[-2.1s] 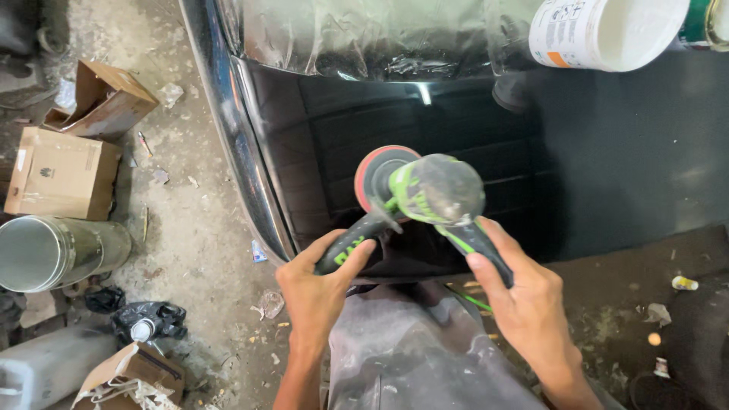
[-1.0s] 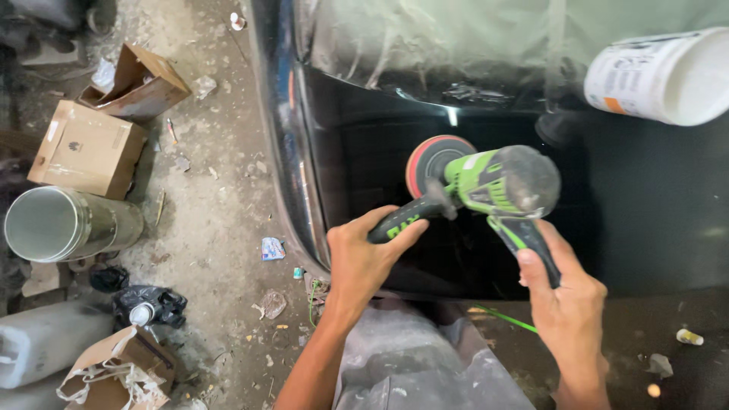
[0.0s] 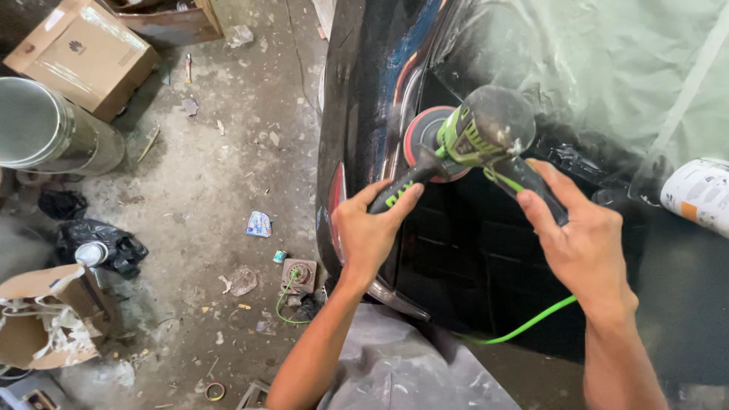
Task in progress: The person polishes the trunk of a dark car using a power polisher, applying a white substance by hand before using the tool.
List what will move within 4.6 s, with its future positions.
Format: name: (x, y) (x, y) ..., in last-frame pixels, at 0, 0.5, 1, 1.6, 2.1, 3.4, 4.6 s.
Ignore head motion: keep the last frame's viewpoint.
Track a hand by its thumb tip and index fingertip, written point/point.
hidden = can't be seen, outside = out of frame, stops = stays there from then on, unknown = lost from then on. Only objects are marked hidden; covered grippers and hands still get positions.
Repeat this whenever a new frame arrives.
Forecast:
green and black corded power polisher: (473, 142) (464, 94) (461, 187) (460, 180) (475, 149) (488, 147) (692, 256)
left hand: (417, 191)/(391, 182) (415, 136)/(394, 133) (417, 243)/(394, 232) (419, 246)/(402, 239) (433, 191)/(399, 175) (418, 175)/(390, 162) (637, 268)/(598, 243)
right hand: (522, 192)/(537, 160) (519, 133)/(529, 105) (525, 235)/(525, 199) (525, 221)/(528, 187) (530, 190)/(536, 163) (532, 209)/(541, 185) (707, 320)/(699, 300)

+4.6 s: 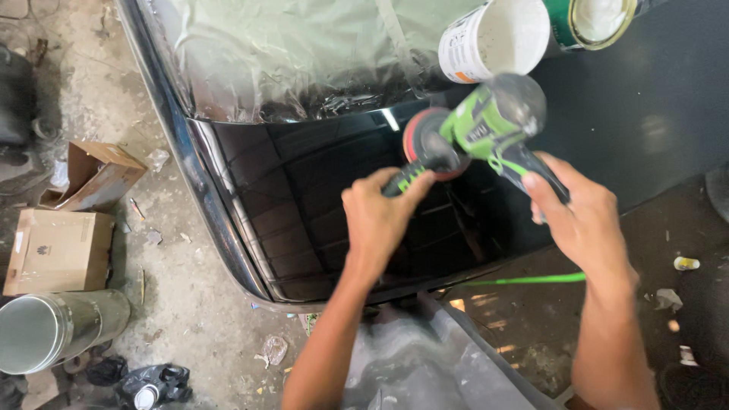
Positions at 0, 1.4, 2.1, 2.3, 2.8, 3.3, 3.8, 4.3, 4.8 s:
green and black corded power polisher: (476, 131) (418, 156) (376, 213) (468, 212) (345, 247) (269, 286) (441, 265) (477, 267) (328, 294)
left hand: (429, 176)/(403, 172) (368, 208)/(349, 196) (333, 266)/(316, 257) (414, 252)/(395, 235) (299, 295)/(285, 282) (238, 344)/(222, 335) (393, 313)/(376, 298) (421, 311)/(405, 292) (293, 347)/(276, 332)
right hand: (529, 178)/(527, 160) (463, 200)/(465, 177) (428, 257)/(433, 225) (515, 266)/(518, 237) (394, 304)/(403, 261) (320, 338)/(321, 290) (496, 317)/(503, 290) (524, 327)/(521, 310) (371, 344)/(377, 302)

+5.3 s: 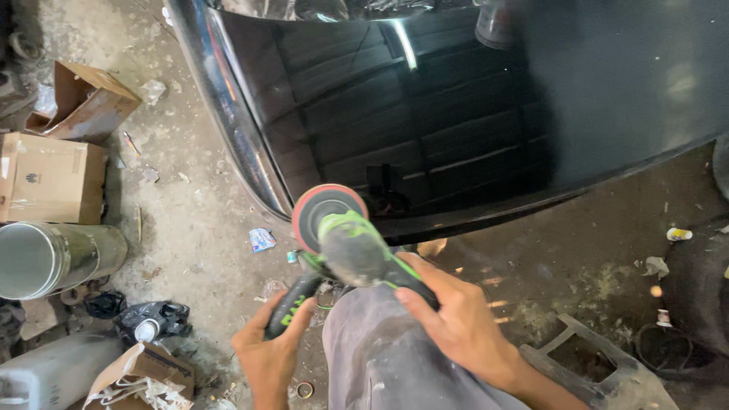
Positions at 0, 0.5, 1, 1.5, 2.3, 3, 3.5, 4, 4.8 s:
green and black corded power polisher: (345, 245) (526, 232) (432, 230) (409, 223) (512, 194) (523, 192) (376, 215) (484, 189) (507, 176)
left hand: (309, 304)/(290, 292) (474, 270)/(451, 249) (384, 282)/(362, 264) (356, 278)/(333, 264) (454, 236)/(429, 220) (460, 231)/(436, 213) (333, 273)/(313, 263) (426, 237)/(402, 220) (446, 226)/(420, 210)
right hand: (401, 294)/(404, 252) (570, 294)/(571, 273) (485, 286)/(493, 254) (460, 279)/(468, 243) (555, 247)/(559, 221) (560, 252)/(563, 227) (437, 261)/(439, 224) (529, 245)/(534, 219) (550, 231)/(552, 205)

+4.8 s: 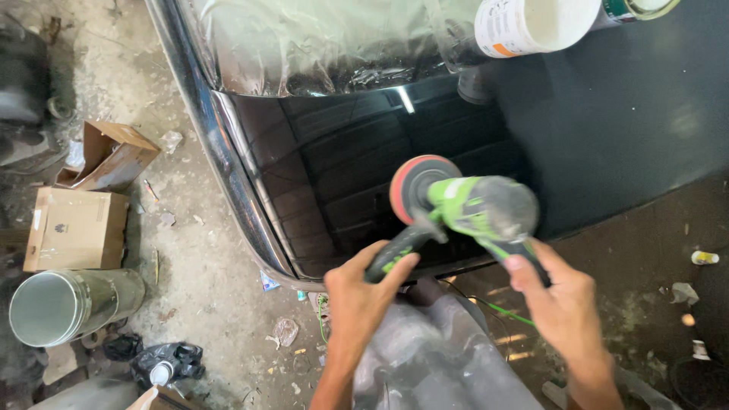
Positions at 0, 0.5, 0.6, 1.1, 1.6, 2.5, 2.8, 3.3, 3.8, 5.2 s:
green and black corded power polisher: (467, 208) (490, 184) (510, 171) (482, 172) (435, 169) (458, 136) (469, 127) (534, 158) (399, 232) (385, 250)
left hand: (410, 258)/(388, 243) (441, 234)/(420, 224) (455, 219)/(434, 210) (441, 229)/(414, 221) (398, 228)/(372, 223) (414, 195)/(390, 192) (423, 184)/(402, 183) (484, 209)/(459, 205) (354, 291)/(337, 280) (345, 302)/(329, 292)
right hand: (512, 260)/(516, 234) (547, 231)/(548, 208) (562, 217)/(566, 196) (542, 215)/(545, 196) (495, 201)/(499, 182) (516, 169)/(520, 153) (527, 159)/(534, 144) (592, 204)/(591, 190) (446, 278)/(458, 247) (435, 293)/(438, 265)

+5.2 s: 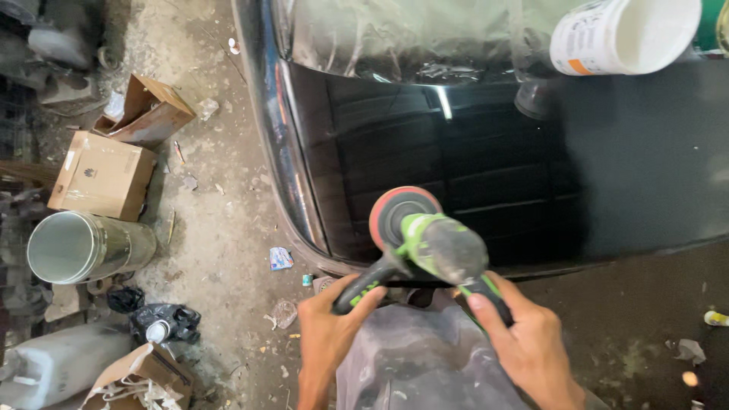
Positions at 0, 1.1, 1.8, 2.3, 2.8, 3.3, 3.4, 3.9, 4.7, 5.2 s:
green and black corded power polisher: (428, 246) (413, 275) (320, 119) (306, 145) (308, 142) (376, 94) (404, 91) (586, 130) (294, 132) (426, 159)
left hand: (379, 291)/(362, 278) (359, 327)/(344, 306) (299, 180)/(294, 187) (293, 206)/(292, 215) (288, 200)/(284, 198) (336, 147)/(322, 156) (359, 144)/(342, 151) (518, 163)/(484, 164) (262, 186)/(256, 205) (378, 210)/(361, 209)
right hand: (476, 298)/(480, 271) (457, 333)/(474, 303) (358, 135)/(383, 127) (345, 159)/(367, 153) (339, 156)/(361, 150) (420, 118)/(439, 132) (448, 118)/(472, 142) (625, 177)/(614, 195) (329, 157)/(351, 154) (472, 200)/(479, 198)

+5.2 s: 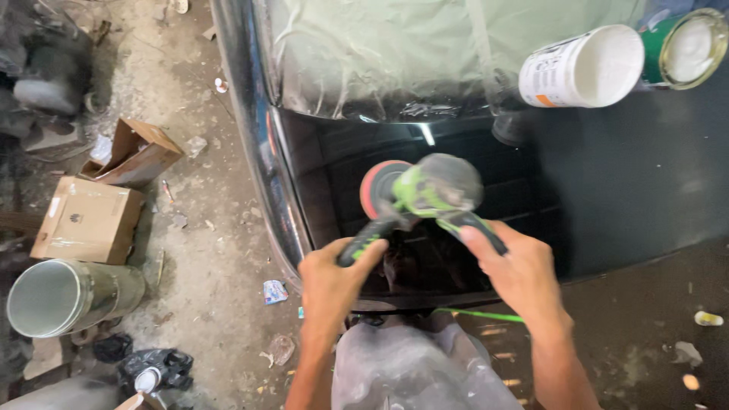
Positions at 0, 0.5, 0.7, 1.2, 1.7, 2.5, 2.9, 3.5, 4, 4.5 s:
green and black corded power polisher: (421, 194) (467, 209) (382, 224) (383, 239) (430, 238) (453, 282) (387, 297) (485, 296) (385, 298) (457, 286)
left hand: (380, 244)/(362, 243) (415, 251)/(398, 245) (339, 275)/(327, 272) (343, 295)/(328, 289) (378, 282)/(364, 273) (409, 331)/(388, 315) (347, 355)/(329, 340) (435, 342)/(416, 323) (341, 353)/(323, 339) (412, 339)/(390, 321)
right hand: (468, 230)/(472, 228) (507, 255)/(510, 248) (423, 267)/(433, 247) (426, 284)/(438, 267) (467, 285)/(475, 272) (497, 323)/(505, 307) (431, 344)/(439, 311) (529, 348)/(533, 331) (429, 349)/(437, 321) (502, 333)/(506, 324)

